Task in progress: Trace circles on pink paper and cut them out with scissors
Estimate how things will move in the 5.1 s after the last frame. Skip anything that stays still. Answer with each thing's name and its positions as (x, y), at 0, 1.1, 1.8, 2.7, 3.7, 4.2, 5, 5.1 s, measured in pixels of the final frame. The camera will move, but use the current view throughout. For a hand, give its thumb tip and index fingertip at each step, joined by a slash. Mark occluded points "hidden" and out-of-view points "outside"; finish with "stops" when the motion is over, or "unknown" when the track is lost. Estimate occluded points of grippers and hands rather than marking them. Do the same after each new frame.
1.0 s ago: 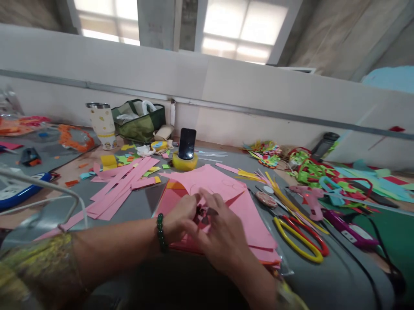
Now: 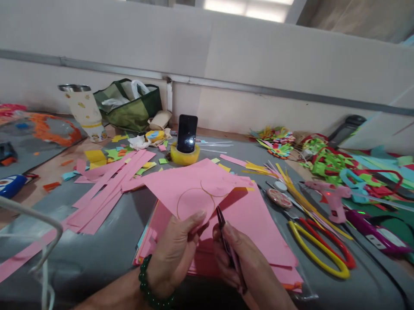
small thread snips: (225, 237) (223, 229) (223, 229) (225, 230) (228, 231) (228, 231) (257, 227) (261, 226)
pink sheet with traced circles: (197, 188) (198, 189) (198, 191) (197, 190) (202, 192) (204, 193) stops
left hand: (206, 210)/(201, 196) (215, 215)/(209, 201) (213, 217)/(212, 200) (214, 223)/(216, 204) (219, 231)/(220, 212) (218, 234)/(219, 217) (215, 235)/(216, 224) (217, 239)/(218, 230)
right hand: (224, 222)/(213, 239) (222, 218)/(211, 241) (223, 219)/(215, 244) (225, 218)/(218, 243) (228, 220)/(226, 249) (227, 221)/(226, 250) unknown

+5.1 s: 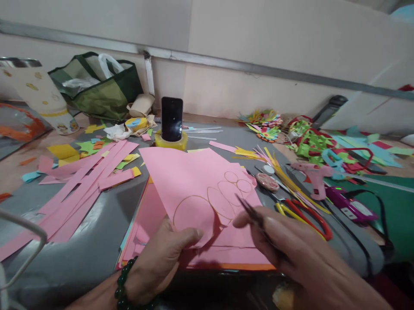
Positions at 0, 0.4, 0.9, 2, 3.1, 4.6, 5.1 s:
small thread snips: (254, 216) (227, 225) (224, 221) (217, 216) (219, 220) (219, 226) (214, 219)
pink sheet with traced circles: (196, 183) (194, 184) (193, 182) (191, 180) (191, 183) (205, 188) (204, 183)
left hand: (207, 233)/(209, 223) (204, 225)/(206, 217) (205, 227)/(207, 206) (207, 230)/(204, 220) (203, 220)/(202, 196) (211, 243)/(218, 210) (207, 243)/(218, 210)
right hand: (267, 249)/(252, 237) (228, 218)/(238, 247) (221, 205)/(217, 231) (215, 205)/(222, 229) (219, 209)/(236, 240) (220, 221)/(236, 251) (218, 215)/(229, 244)

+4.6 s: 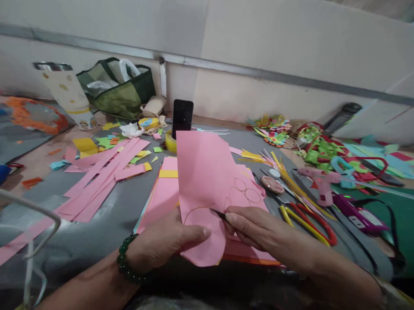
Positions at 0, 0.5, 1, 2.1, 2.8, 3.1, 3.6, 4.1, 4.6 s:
small thread snips: (224, 217) (219, 210) (215, 206) (205, 198) (204, 199) (203, 200) (204, 177) stops
pink sheet with traced circles: (212, 183) (211, 178) (215, 178) (210, 176) (213, 173) (215, 174) (217, 168) (219, 187) (222, 190)
left hand: (215, 231)/(222, 204) (213, 229)/(223, 203) (208, 226)/(219, 206) (199, 206)/(202, 203) (198, 207)/(203, 202) (196, 206)/(196, 207) (200, 178)/(201, 182) (197, 176)/(202, 179) (199, 183)/(212, 186)
right hand: (225, 212)/(239, 240) (223, 206)/(232, 233) (220, 201)/(220, 227) (207, 198)/(216, 215) (205, 194)/(219, 215) (204, 194)/(214, 213) (205, 173)/(221, 191) (206, 168)/(218, 189) (204, 172)/(220, 191)

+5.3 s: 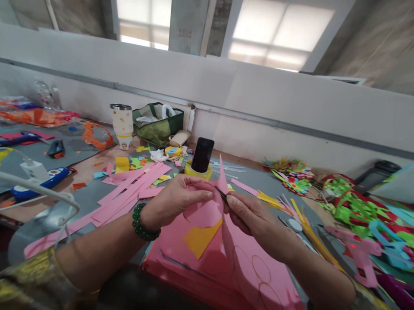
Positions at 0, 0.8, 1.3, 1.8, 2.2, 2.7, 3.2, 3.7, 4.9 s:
small thread snips: (224, 197) (221, 202) (218, 201) (217, 198) (239, 187) (222, 197) stops
pink sheet with traced circles: (238, 239) (235, 245) (235, 246) (222, 240) stops
pink paper circle: (203, 209) (202, 215) (200, 218) (201, 220) (214, 189) (204, 194) (206, 196) (206, 197) (197, 193)
left hand: (218, 196)/(220, 193) (217, 206)/(224, 200) (213, 212)/(222, 179) (213, 214)/(215, 172) (219, 188)/(219, 179) (207, 185)/(202, 195) (208, 186)/(201, 199) (209, 187)/(205, 199) (207, 183)/(210, 184)
right hand: (227, 195)/(230, 216) (221, 199)/(227, 220) (219, 201)/(226, 221) (221, 195)/(227, 217) (218, 190)/(224, 198) (222, 186)/(220, 202) (221, 190)/(224, 210) (221, 189)/(225, 211) (224, 187)/(213, 201)

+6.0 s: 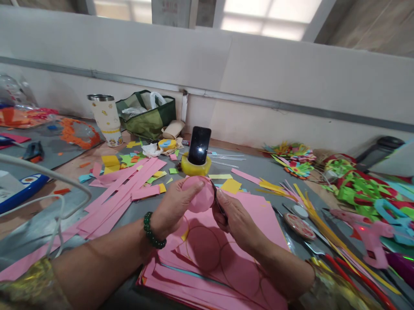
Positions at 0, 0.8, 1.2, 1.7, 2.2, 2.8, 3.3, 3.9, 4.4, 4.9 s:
small thread snips: (217, 198) (217, 200) (216, 202) (214, 201) (213, 204) (236, 188) (221, 209) (214, 255) (232, 239) (269, 222)
pink sheet with traced circles: (226, 241) (226, 241) (226, 241) (226, 241) (226, 241) (226, 241) (227, 243) (232, 234) (229, 233) (235, 241)
pink paper circle: (198, 194) (198, 197) (198, 201) (197, 200) (197, 203) (206, 200) (195, 198) (194, 182) (189, 174) (192, 183)
left hand: (209, 182)/(211, 182) (208, 185)/(211, 187) (211, 191)/(207, 200) (208, 198)/(206, 207) (210, 203)/(212, 208) (209, 189)/(204, 200) (190, 194)/(194, 186) (191, 183)/(189, 171) (186, 176)/(185, 167) (189, 183)/(190, 176)
right hand: (217, 188)/(216, 208) (217, 189)/(217, 211) (217, 191)/(219, 213) (216, 193)/(217, 215) (213, 197)/(218, 218) (213, 197)/(216, 184) (225, 249)/(222, 218) (232, 281)/(223, 267) (253, 252)/(248, 259) (268, 246)/(268, 244)

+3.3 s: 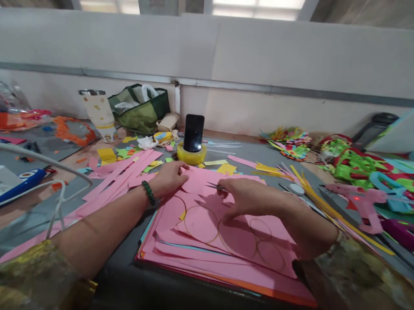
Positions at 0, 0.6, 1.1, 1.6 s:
small thread snips: (218, 188) (211, 228) (228, 210) (262, 190)
pink sheet with traced circles: (223, 215) (227, 205) (223, 200) (228, 207)
pink paper circle: (193, 182) (190, 166) (185, 159) (189, 167)
left hand: (187, 177)/(191, 171) (187, 167)/(185, 157) (182, 161)/(181, 153) (185, 168)/(186, 161)
right hand: (223, 223)/(219, 197) (230, 249)/(221, 238) (248, 219)/(244, 226) (262, 211)/(263, 211)

